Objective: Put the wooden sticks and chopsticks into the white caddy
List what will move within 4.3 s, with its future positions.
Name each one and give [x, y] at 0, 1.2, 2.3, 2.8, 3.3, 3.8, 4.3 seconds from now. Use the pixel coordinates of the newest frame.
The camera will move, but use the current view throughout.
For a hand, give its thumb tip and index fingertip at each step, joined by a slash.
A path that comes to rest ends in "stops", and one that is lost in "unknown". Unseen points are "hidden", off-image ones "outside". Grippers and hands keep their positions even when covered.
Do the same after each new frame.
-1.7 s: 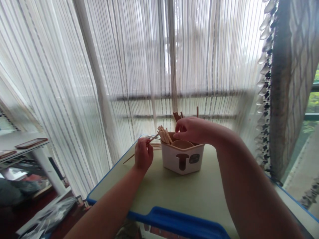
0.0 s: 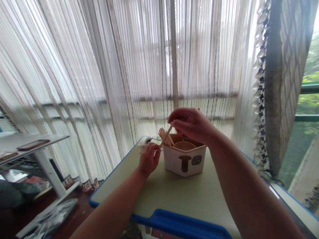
light wooden chopsticks: [166, 135] [200, 106] [193, 118] [188, 124] hidden hidden hidden
left hand: [158, 149]/[159, 149] [159, 150]/[160, 151] [161, 151]/[161, 152] [152, 154]/[148, 150] [158, 153]/[152, 149] [159, 153]/[153, 148] [159, 151]/[154, 146]
right hand: [172, 123]/[168, 124] [187, 116]/[187, 119] [192, 128]/[195, 130] [191, 126]/[196, 129] [183, 114]/[194, 107] [180, 120]/[188, 107] unknown

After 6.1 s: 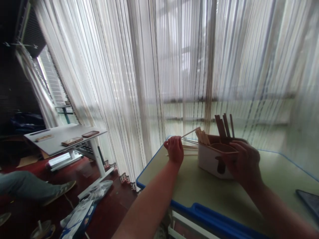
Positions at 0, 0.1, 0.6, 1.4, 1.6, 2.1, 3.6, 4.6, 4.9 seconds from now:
light wooden chopsticks: [181, 137] [183, 137] [206, 147] [211, 147] [212, 148] [228, 156] [233, 146] [242, 137] hidden
left hand: [179, 139]/[180, 138] [181, 140]/[181, 138] [199, 149]/[203, 146] [192, 146]/[190, 146] [192, 147]/[190, 146] [209, 166]/[198, 155] [209, 162]/[205, 163] [206, 159]/[204, 153] [195, 152]/[194, 149]
right hand: [226, 155]/[228, 140] [227, 155]/[232, 140] [224, 155]/[220, 147] [237, 150]/[236, 147] [236, 150]/[235, 146] [245, 150]/[243, 147] [243, 148]/[246, 142] [242, 144]/[240, 143] [239, 145]/[236, 143]

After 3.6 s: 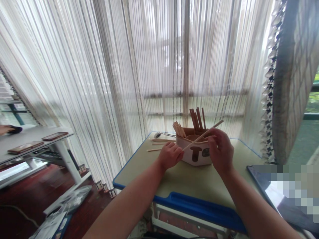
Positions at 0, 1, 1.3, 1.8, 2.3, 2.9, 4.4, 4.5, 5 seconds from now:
light wooden chopsticks: [202, 136] [209, 128] hidden hidden hidden hidden hidden hidden hidden
light wooden chopsticks: [159, 149] [159, 149] [159, 149] [159, 149] [162, 154] [169, 151] [180, 144] stops
left hand: [184, 153]/[180, 154] [182, 150]/[180, 145] [173, 145]/[172, 142] [170, 152]/[168, 150] [169, 150]/[167, 149] [170, 151]/[171, 150] [173, 145]/[176, 142] [176, 146]/[179, 144] [178, 147]/[183, 144]
right hand: [209, 138]/[211, 132] [209, 134]/[208, 133] [207, 135]/[205, 134] [207, 135]/[206, 135] [206, 136]/[206, 134] [198, 140]/[199, 132] [198, 143]/[199, 135] [193, 147]/[194, 137] [196, 146]/[194, 144]

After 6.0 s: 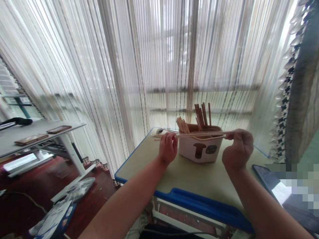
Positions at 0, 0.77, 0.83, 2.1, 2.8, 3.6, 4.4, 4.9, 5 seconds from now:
light wooden chopsticks: [199, 135] [232, 131] [246, 132] [225, 127] hidden hidden hidden hidden hidden
light wooden chopsticks: hidden hidden [166, 140] [166, 140] [166, 140] [166, 144] [160, 127] [179, 132] [181, 134]
left hand: [176, 139]/[177, 136] [183, 143]/[182, 142] [183, 143]/[182, 143] [180, 142]/[180, 141] [170, 142]/[170, 138] [165, 144]/[165, 144] [157, 131]/[159, 131] [170, 136]/[171, 135] [173, 137]/[174, 136]
right hand: [239, 133]/[233, 136] [223, 133]/[220, 134] [235, 133]/[231, 134] [220, 130]/[220, 132] [209, 133]/[207, 130] [213, 132]/[211, 131] [213, 133]/[211, 132] [200, 144]/[197, 134] [198, 145]/[194, 134]

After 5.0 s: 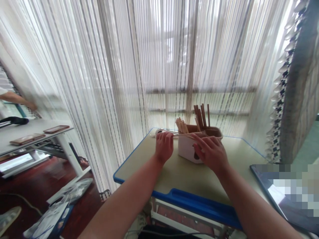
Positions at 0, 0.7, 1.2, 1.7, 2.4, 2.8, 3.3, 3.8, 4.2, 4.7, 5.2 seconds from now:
light wooden chopsticks: [179, 135] [187, 136] [191, 135] [195, 135] [200, 134] [204, 135] [207, 135] [206, 132] [206, 129] [209, 130] [242, 129]
left hand: [172, 138]/[173, 136] [178, 141]/[178, 135] [173, 138]/[170, 132] [178, 141]/[172, 134] [178, 140]/[173, 140] [180, 142]/[175, 141] [179, 144]/[179, 140] [179, 142]/[180, 141] [178, 139]/[179, 139] [180, 140]/[180, 139] [171, 141]/[172, 138]
right hand: [196, 146]/[192, 135] [206, 138]/[204, 131] [215, 136]/[214, 129] [221, 134]/[217, 129] [219, 137]/[228, 124] [217, 133]/[222, 124] [221, 128]/[217, 133] [218, 126]/[214, 130] [210, 127]/[208, 127] [201, 133]/[199, 132] [229, 130]/[227, 130]

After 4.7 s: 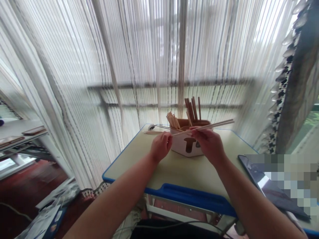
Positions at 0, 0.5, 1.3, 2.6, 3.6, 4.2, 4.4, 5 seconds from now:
light wooden chopsticks: [202, 128] [239, 125] hidden hidden hidden hidden hidden hidden
light wooden chopsticks: hidden hidden [157, 136] [157, 136] [153, 136] [153, 116] [174, 122] [186, 134]
left hand: [171, 139]/[172, 137] [163, 139]/[164, 136] [160, 138]/[154, 135] [167, 143]/[162, 135] [159, 139]/[158, 138] [151, 122]/[153, 119] [163, 130]/[166, 125] [174, 140]/[179, 130]
right hand: [193, 131]/[191, 129] [224, 126]/[222, 126] [204, 130]/[205, 127] [205, 134]/[204, 132] [205, 135]/[204, 133] [204, 135]/[204, 132] [199, 137]/[201, 128] [200, 136]/[201, 127]

